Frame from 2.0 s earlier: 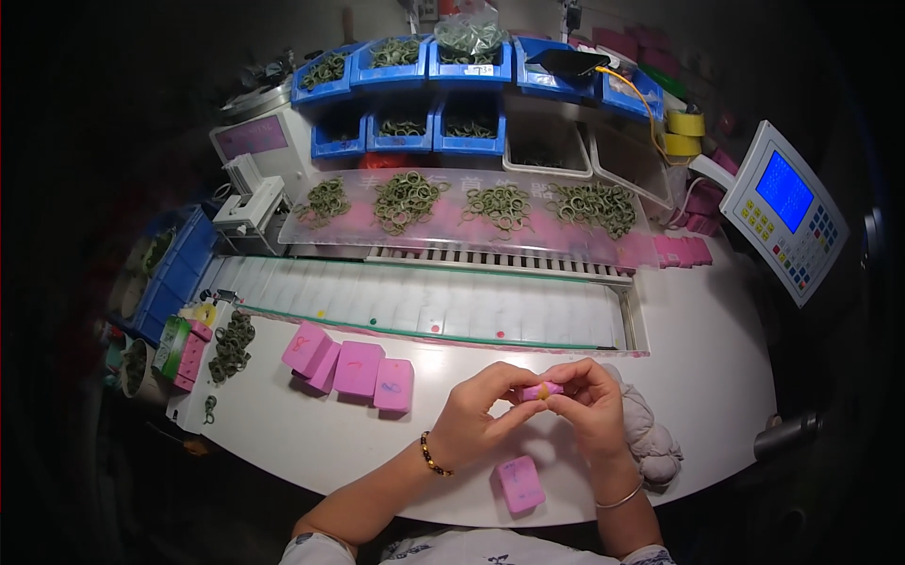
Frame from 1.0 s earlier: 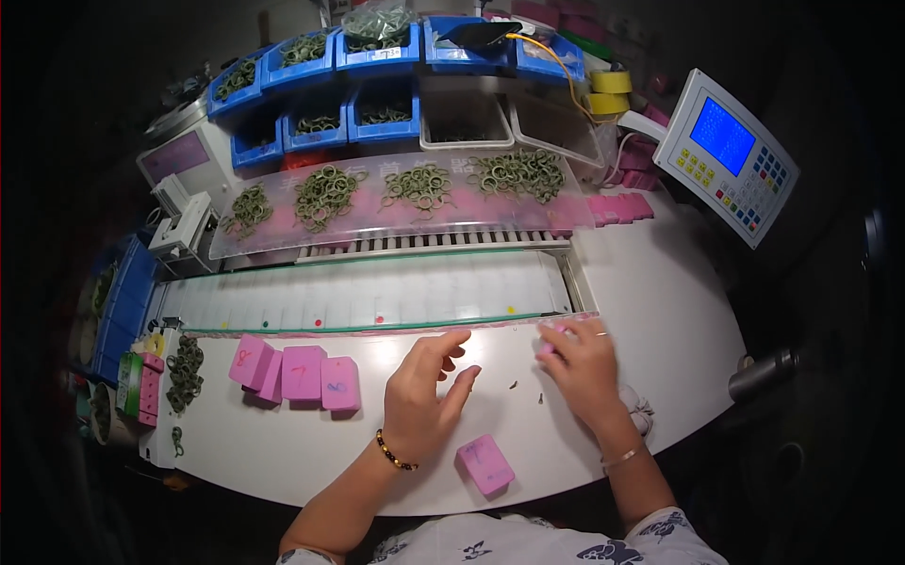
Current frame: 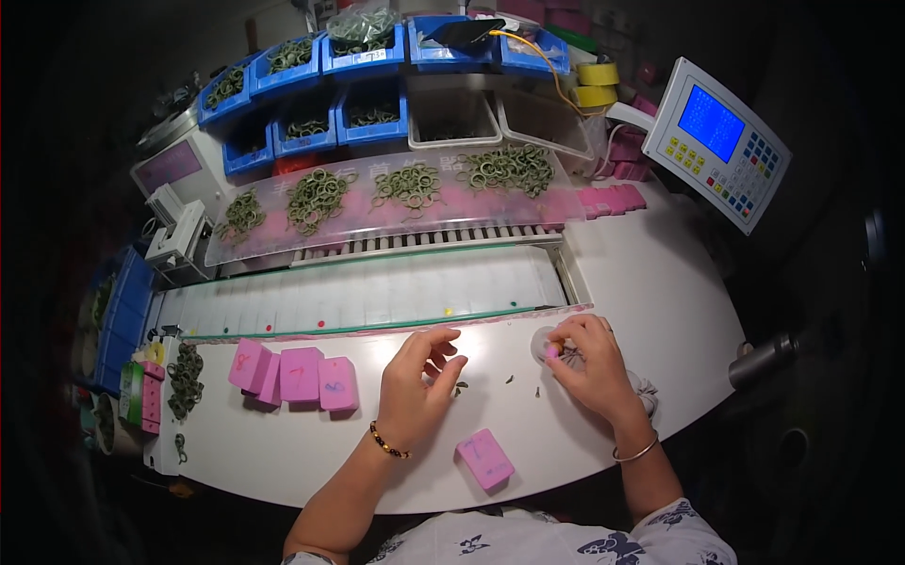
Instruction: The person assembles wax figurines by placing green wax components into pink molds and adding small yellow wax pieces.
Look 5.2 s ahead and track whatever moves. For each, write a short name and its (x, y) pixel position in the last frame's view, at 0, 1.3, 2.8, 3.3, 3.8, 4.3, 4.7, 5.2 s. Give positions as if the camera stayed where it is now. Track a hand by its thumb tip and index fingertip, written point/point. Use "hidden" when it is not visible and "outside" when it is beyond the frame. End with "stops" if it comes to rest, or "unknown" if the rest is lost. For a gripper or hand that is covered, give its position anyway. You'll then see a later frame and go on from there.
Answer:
pink rubber mold with faint marking: (485, 459) (478, 434) (481, 438) (486, 440) (467, 415) (472, 416) (479, 404) (333, 285)
pink and yellow mold core: (553, 352) (508, 428) (498, 452) hidden hidden hidden hidden hidden
left hand: (460, 361)/(455, 335) (488, 463)/(461, 437) (499, 469)/(484, 447) (492, 480)/(501, 457) (455, 430)/(443, 409) (454, 414)/(442, 386) (487, 436)/(469, 409) (340, 291)/(324, 282)
right hand: (555, 355)/(555, 338) (503, 452)/(513, 402) (481, 465)/(500, 429) (477, 471)/(493, 424) (478, 435)/(481, 405) (482, 424)/(486, 394) (491, 416)/(500, 384) (507, 426)/(503, 398)

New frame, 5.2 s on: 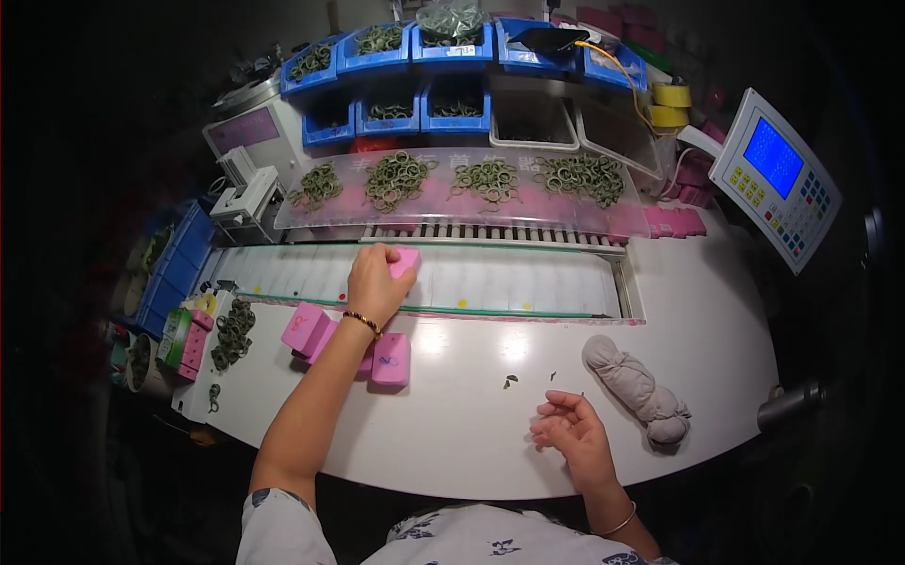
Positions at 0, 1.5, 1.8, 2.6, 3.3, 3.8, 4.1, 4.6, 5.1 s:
pink rubber mold with faint marking: (403, 263) (319, 254) stops
pink rubber mold with blue 8: (390, 359) (518, 408) (516, 406) (512, 414) (515, 416) (517, 415) (518, 430) (519, 424) (529, 442)
grey cloth powder bag: (636, 390) (636, 390) (636, 390) (636, 390) (636, 390) (624, 362) (577, 410) (626, 394) (648, 380)
pink mold core half: hidden hidden hidden (505, 429) (551, 362) (549, 363) (549, 363) (549, 363) (546, 355)
pink core half with yellow tip: hidden hidden hidden (525, 429) (569, 367) (565, 368) (565, 368) (565, 368) (563, 361)
green wax ring: hidden hidden hidden (514, 427) (558, 367) (555, 372) (555, 372) (555, 372) (553, 363)
left hand: (407, 271)/(393, 260) (498, 428)/(507, 396) (493, 410)/(501, 393) (514, 457)/(525, 398) (512, 455)/(527, 378) (511, 455)/(522, 376) (512, 455)/(524, 378) (518, 455)/(526, 410) (530, 427)/(534, 400)
right hand: (547, 424)/(548, 397) (535, 423)/(526, 403) (535, 423)/(524, 405) (528, 445)/(528, 425) (577, 372)/(581, 348) (618, 383)/(605, 346) (548, 429)/(523, 404) (608, 411)/(588, 382) (564, 371)/(560, 358)

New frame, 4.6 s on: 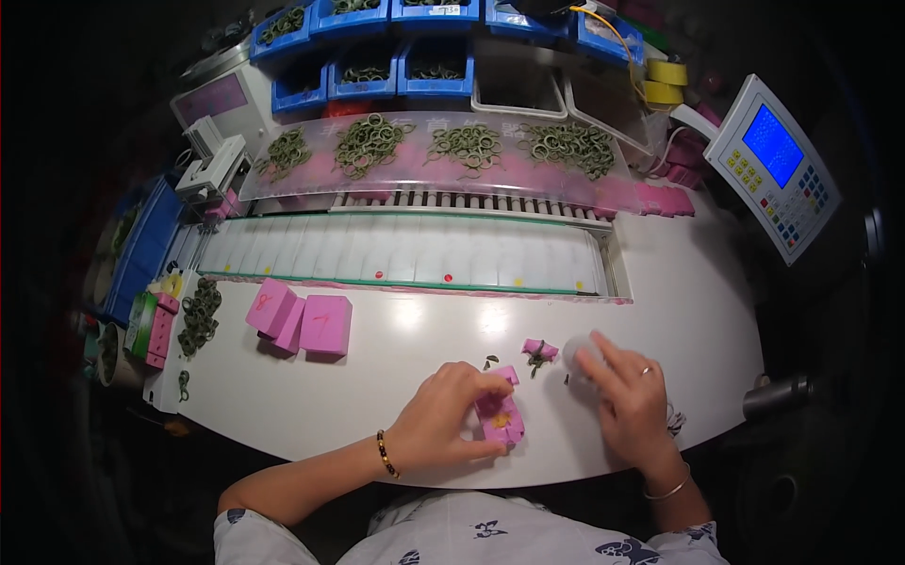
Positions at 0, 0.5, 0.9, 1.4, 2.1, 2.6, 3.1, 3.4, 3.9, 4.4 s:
pink rubber mold with blue 8: (499, 410) (511, 430) stops
grey cloth powder bag: (615, 381) (641, 367) stops
pink mold core half: (530, 346) (528, 337) (513, 318) (477, 317) (480, 336) (482, 341) (485, 335) (486, 331) (488, 325) (532, 348)
pink core half with yellow tip: (549, 352) (547, 343) (538, 336) (551, 314) (549, 328) (566, 334) (561, 348) (585, 315) (617, 268) (568, 355)
green wax ring: (537, 356) (537, 346) (531, 311) (543, 304) (510, 320) (512, 330) (510, 348) hidden hidden hidden
left hand: (499, 443)/(507, 395) (511, 414)/(516, 386) (514, 327)/(516, 317) (466, 293)/(483, 291) (510, 331)/(510, 316) (514, 337)/(513, 326) (508, 336)/(516, 335) (503, 328)/(519, 327) (494, 334)/(502, 311) (517, 357)/(526, 336)
right hand: (594, 396)/(573, 366) (547, 353)/(543, 338) (541, 320)/(534, 324) (552, 310)/(546, 313) (547, 313)/(536, 318) (535, 323)/(539, 331) (520, 346)/(525, 349) (616, 182)/(618, 194) (619, 266)/(607, 252) (564, 367)/(565, 339)

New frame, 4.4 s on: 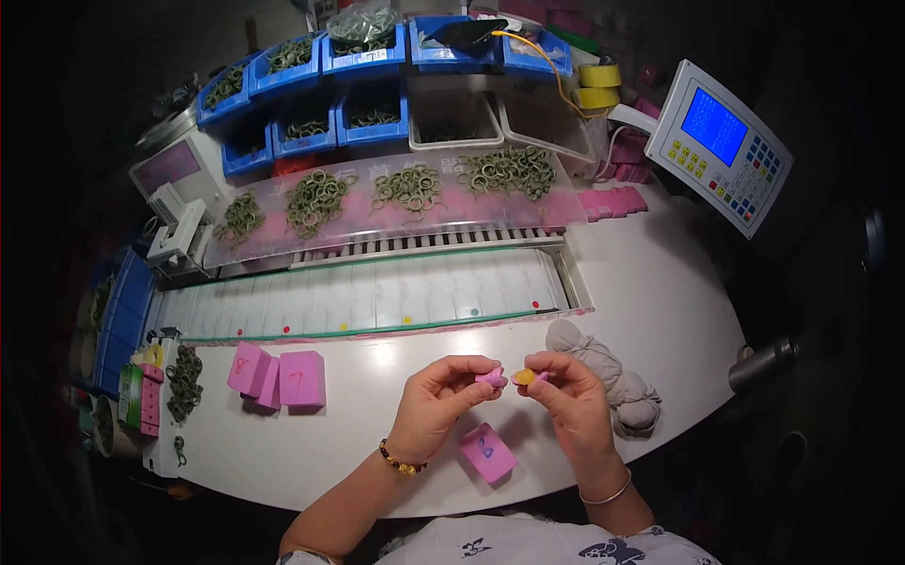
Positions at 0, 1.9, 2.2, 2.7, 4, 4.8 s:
pink mold core half: (491, 377) (486, 393) (476, 389) (546, 356) (562, 348) (556, 353)
pink core half with yellow tip: (527, 377) (502, 392) (494, 381) (554, 345) (565, 340) (562, 337)
left hand: (483, 384)/(489, 363) (505, 408)/(508, 381) (491, 395)/(484, 375) (495, 398)/(493, 368) (486, 384)/(479, 353) (415, 422)/(420, 414)
right hand: (531, 387)/(527, 360) (517, 398)/(515, 398) (508, 413)/(520, 367) (547, 359)/(560, 330) (568, 349)/(569, 332) (554, 364)/(568, 327)

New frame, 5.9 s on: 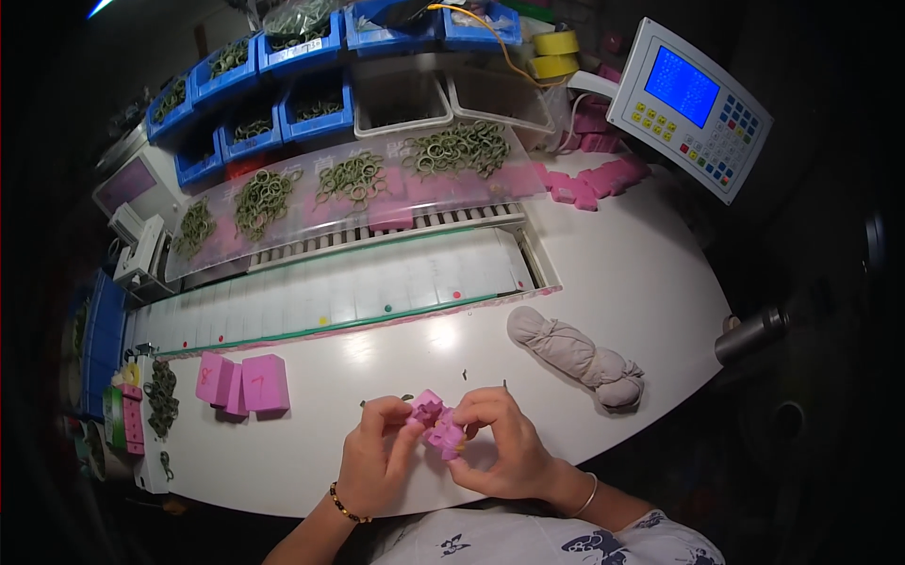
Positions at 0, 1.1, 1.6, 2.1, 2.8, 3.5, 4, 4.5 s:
pink rubber mold with blue 8: (430, 415) (447, 429) (458, 434) (454, 437) (433, 407) (388, 369) (279, 275) (237, 276)
pink mold core half: (447, 444) (469, 447) hidden hidden hidden hidden hidden hidden
pink core half with yellow tip: (451, 425) (474, 433) hidden hidden hidden hidden hidden hidden
left hand: (425, 432)/(415, 417) (468, 453)/(450, 434) (474, 466)/(473, 452) (471, 474)/(479, 461) (430, 415)/(421, 391) (416, 380)/(392, 351) (294, 284)/(272, 273) (505, 289)/(497, 240)
right hand: (451, 456)/(459, 416) (453, 452)/(468, 415) (455, 456)/(474, 421) (451, 459)/(474, 421) (454, 418)/(452, 389) (473, 390)/(470, 362) (591, 338)/(591, 324) (593, 270)/(595, 253)

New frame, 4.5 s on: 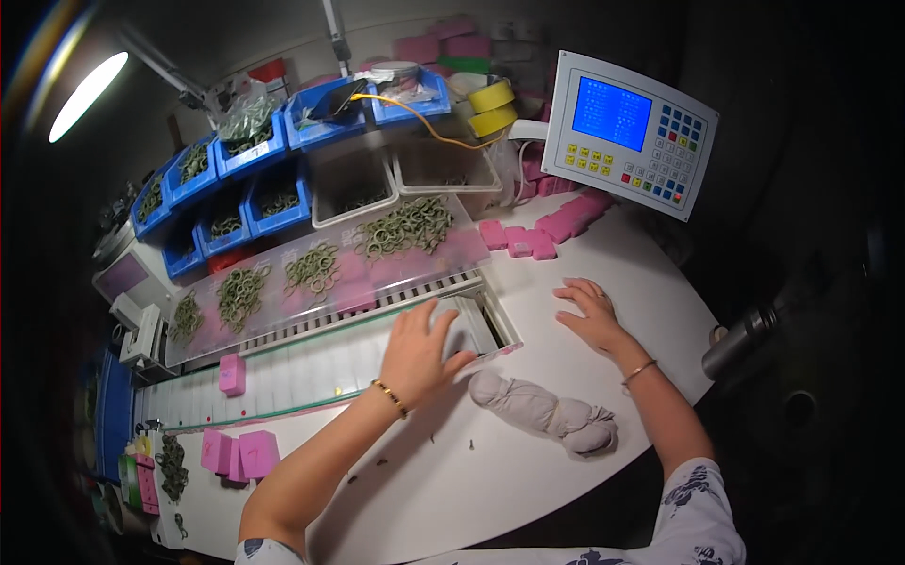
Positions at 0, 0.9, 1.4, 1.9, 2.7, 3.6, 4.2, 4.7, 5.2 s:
row of pink rubber molds: (544, 230) (546, 228) (547, 231) (571, 263) (586, 320) (574, 343) (554, 356) stops
paper cup with red marking: hidden hidden hidden hidden (73, 460) (86, 445) (88, 446) (74, 439) (57, 383)
left hand: (467, 354)/(453, 310) (524, 260)/(516, 231) (528, 260)/(518, 231) (553, 292)/(545, 265) (503, 382)/(485, 335) (79, 452)/(82, 458) (86, 463)/(90, 466) (68, 452)/(68, 455) (47, 400)/(45, 400)
right hand: (562, 316)/(562, 299) (575, 218)/(585, 214) (585, 189)/(597, 186) (624, 226)/(631, 221) (647, 276)/(656, 268) (588, 307)/(592, 284) (589, 283)/(593, 264) (588, 283)/(589, 264) (556, 289)/(549, 271)

